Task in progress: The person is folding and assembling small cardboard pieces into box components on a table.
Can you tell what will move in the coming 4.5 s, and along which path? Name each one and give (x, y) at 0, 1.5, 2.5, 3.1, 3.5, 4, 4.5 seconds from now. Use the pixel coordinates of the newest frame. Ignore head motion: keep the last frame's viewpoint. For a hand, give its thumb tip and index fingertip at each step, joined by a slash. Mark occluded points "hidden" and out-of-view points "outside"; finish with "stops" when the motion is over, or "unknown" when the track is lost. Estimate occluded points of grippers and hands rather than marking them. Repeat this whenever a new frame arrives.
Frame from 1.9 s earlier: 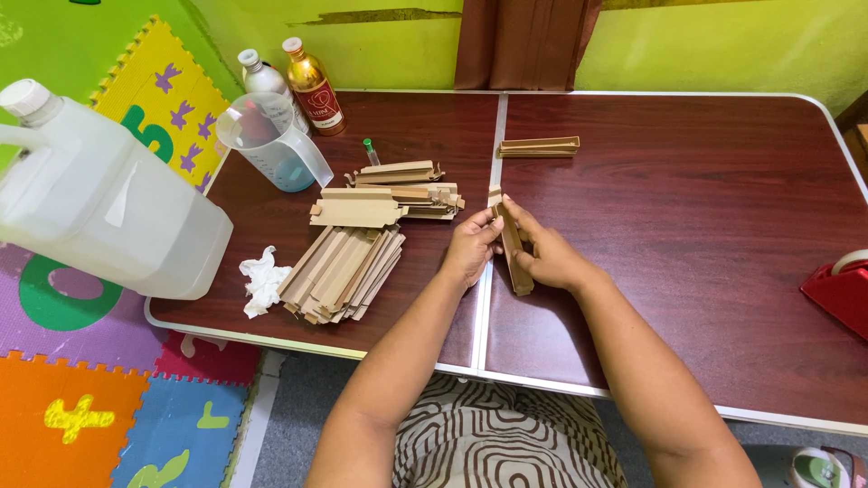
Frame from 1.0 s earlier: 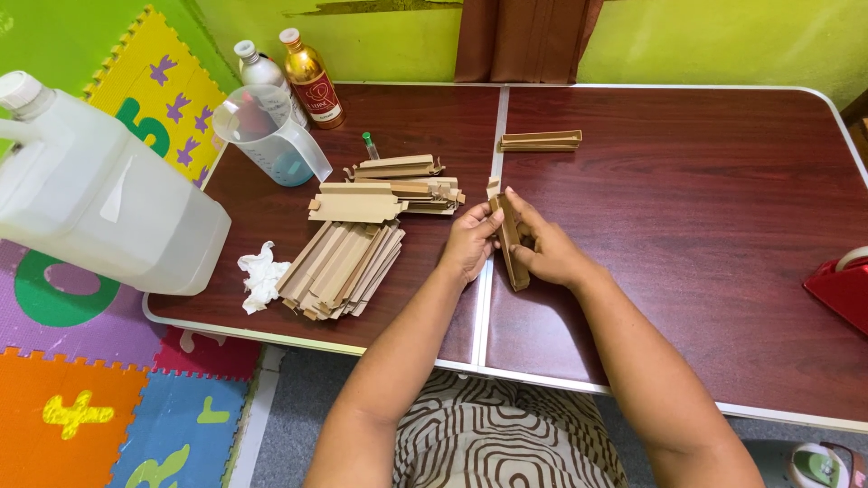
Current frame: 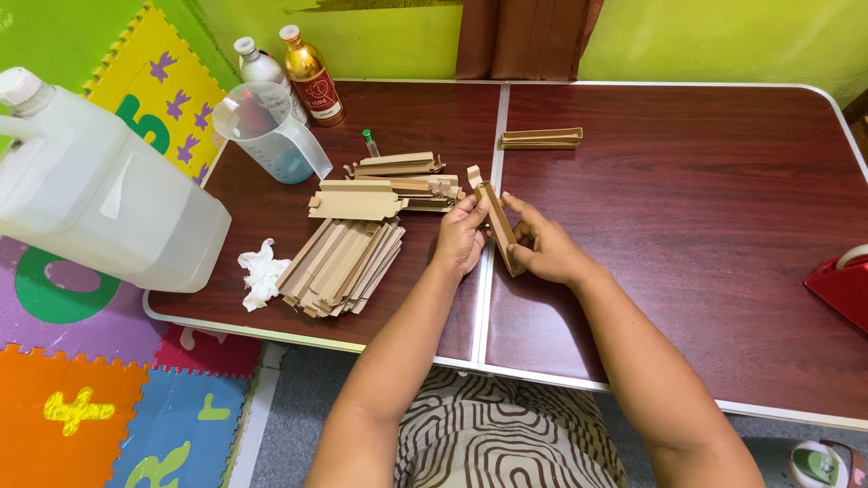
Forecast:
narrow brown cardboard box tray: (499, 226) (469, 205) (472, 203) (473, 202) (473, 202) (477, 197) (478, 195)
left hand: (486, 196)/(491, 189) (439, 185)/(442, 179) (444, 185)/(447, 173) (444, 185)/(446, 173) (445, 184)/(448, 171) (466, 188)/(467, 176) (475, 192)/(477, 177)
right hand: (514, 250)/(504, 198) (497, 250)/(509, 238) (506, 239)/(513, 205) (506, 235)/(517, 201) (509, 231)/(519, 203) stops

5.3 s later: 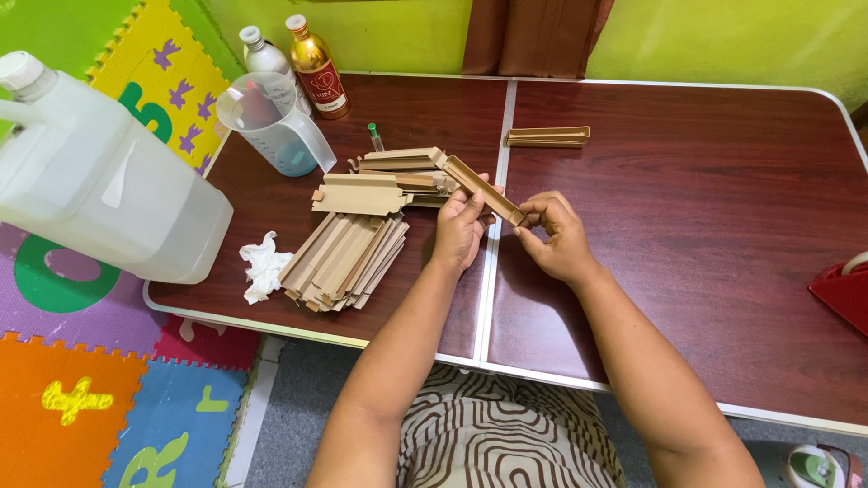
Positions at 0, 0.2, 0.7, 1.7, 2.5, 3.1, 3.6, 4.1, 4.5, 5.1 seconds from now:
narrow brown cardboard box tray: (483, 191) (483, 189) (489, 193) (533, 231) (529, 237) (527, 245) (528, 250) stops
left hand: (481, 190)/(484, 174) (482, 190)/(488, 173) (486, 192)/(495, 183) (529, 232)/(521, 190) (533, 225)/(532, 200) (533, 226)/(532, 202) (531, 228)/(532, 205) (535, 231)/(541, 208) stops
right hand: (518, 227)/(521, 206) (510, 230)/(510, 217) (509, 237)/(509, 236) (538, 208)/(541, 188) (538, 208)/(537, 200) (537, 213)/(553, 184) (536, 213)/(539, 207) (540, 213)/(542, 211) (539, 213)/(542, 210) (545, 213)/(544, 202)

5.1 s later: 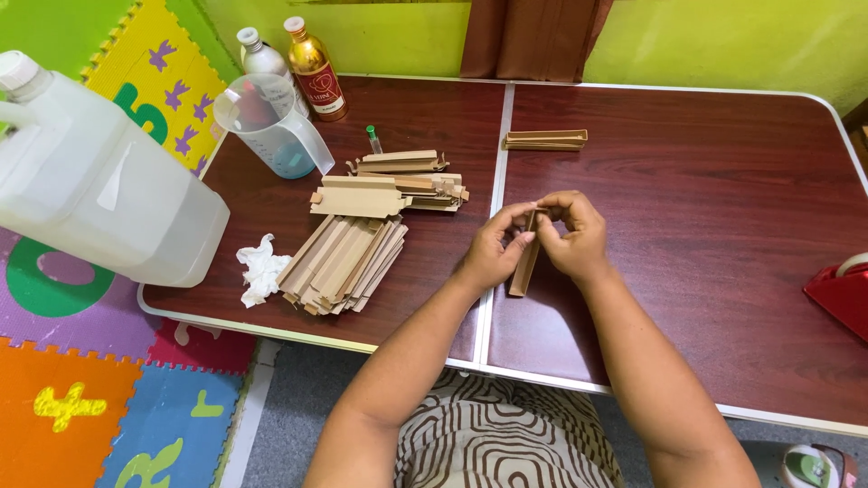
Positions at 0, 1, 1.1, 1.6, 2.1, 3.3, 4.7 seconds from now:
narrow brown cardboard box tray: (526, 255) (519, 233) (516, 228) (521, 228) (489, 207) (494, 195) (501, 202)
left hand: (533, 233)/(537, 207) (514, 215)/(505, 178) (510, 213)/(500, 179) (519, 220)/(513, 188) (467, 191)/(441, 170) (485, 194)/(464, 168) (461, 184)/(462, 172)
right hand: (542, 214)/(542, 204) (531, 211)/(532, 197) (527, 213)/(528, 199) (525, 215)/(524, 202) (509, 248)/(519, 190) (525, 221)/(529, 199) (541, 211)/(538, 199)

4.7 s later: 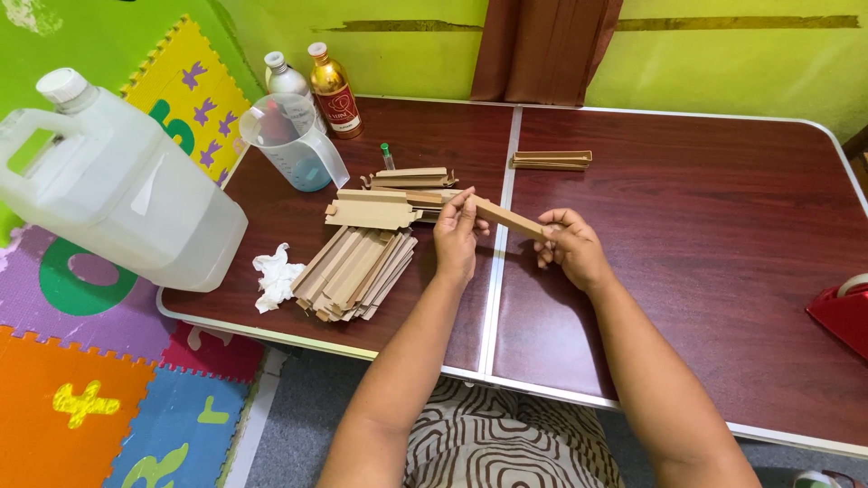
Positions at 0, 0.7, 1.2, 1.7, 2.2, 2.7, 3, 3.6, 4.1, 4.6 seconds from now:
narrow brown cardboard box tray: (507, 218) (523, 217) (518, 218) (521, 225) (525, 221) stops
left hand: (469, 201)/(470, 190) (486, 213)/(483, 199) (485, 213)/(484, 204) (485, 210)/(485, 211) (484, 211)/(491, 202) (477, 211)/(487, 200) (487, 218)/(488, 204) (489, 223)/(486, 203) stops
right hand: (545, 228)/(543, 217) (554, 221)/(553, 210) (558, 214)/(550, 219) (563, 221)/(558, 209) (552, 239)/(554, 214) (553, 233)/(553, 214) (558, 228)/(565, 206) stops

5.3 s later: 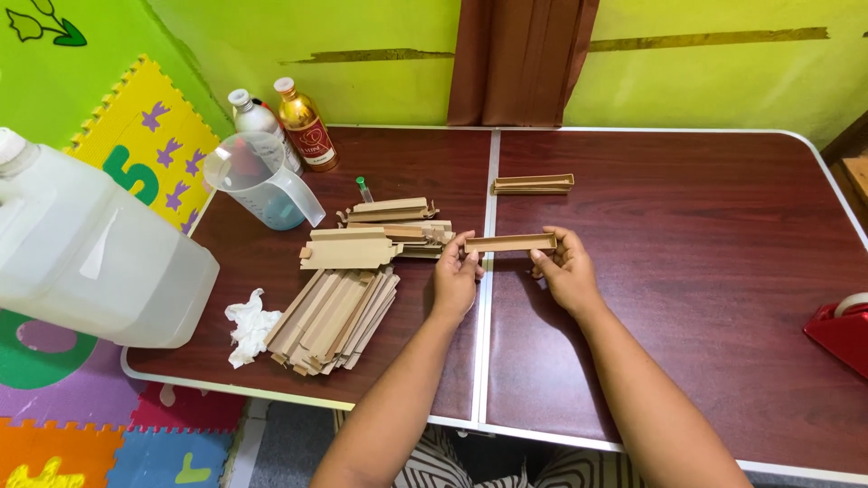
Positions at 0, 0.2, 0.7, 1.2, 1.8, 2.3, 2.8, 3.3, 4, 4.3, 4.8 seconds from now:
narrow brown cardboard box tray: (510, 243) (511, 243) (510, 244) (509, 246) (506, 246) (511, 246) (527, 264) (536, 261) (492, 247) (477, 241) (501, 261)
left hand: (471, 254)/(470, 232) (472, 254)/(471, 233) (469, 241)/(471, 240) (467, 243)/(471, 243) (464, 246)/(461, 228) (471, 249)/(463, 243) (506, 281)/(503, 276) (513, 280)/(511, 280) (495, 259)/(493, 252) (478, 251)/(475, 244) (502, 271)/(480, 229)
right hand: (537, 254)/(545, 228) (535, 253)/(544, 226) (536, 248)/(540, 231) (541, 244)/(540, 237) (537, 251)/(537, 234) (547, 246)/(548, 239) (553, 247)/(551, 235) (562, 240)/(565, 230) (513, 268)/(511, 265) (519, 271)/(508, 250) (532, 254)/(523, 240)

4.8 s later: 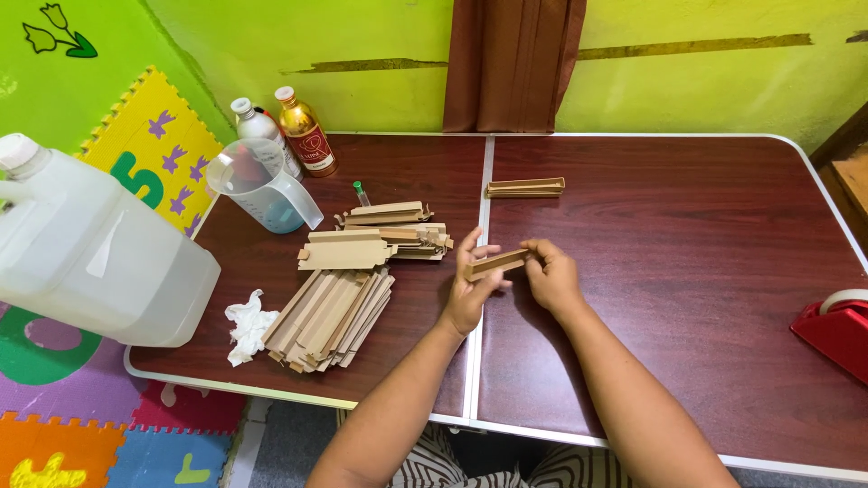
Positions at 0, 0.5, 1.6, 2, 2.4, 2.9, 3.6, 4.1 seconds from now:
narrow brown cardboard box tray: (499, 263) (498, 293) (499, 294) (497, 293) (499, 296) (493, 292) stops
left hand: (500, 272)/(479, 232) (513, 276)/(504, 254) (508, 274)/(511, 256) (505, 272)/(507, 254) (509, 273)/(512, 258) (501, 269)/(507, 253) (495, 271)/(498, 245) (497, 270)/(499, 249)
right hand: (530, 257)/(521, 244) (521, 259)/(507, 246) (514, 260)/(515, 255) (522, 259)/(520, 254) (515, 269)/(515, 261) (514, 264)/(518, 260) (520, 250)/(527, 245) (509, 260)/(516, 248)

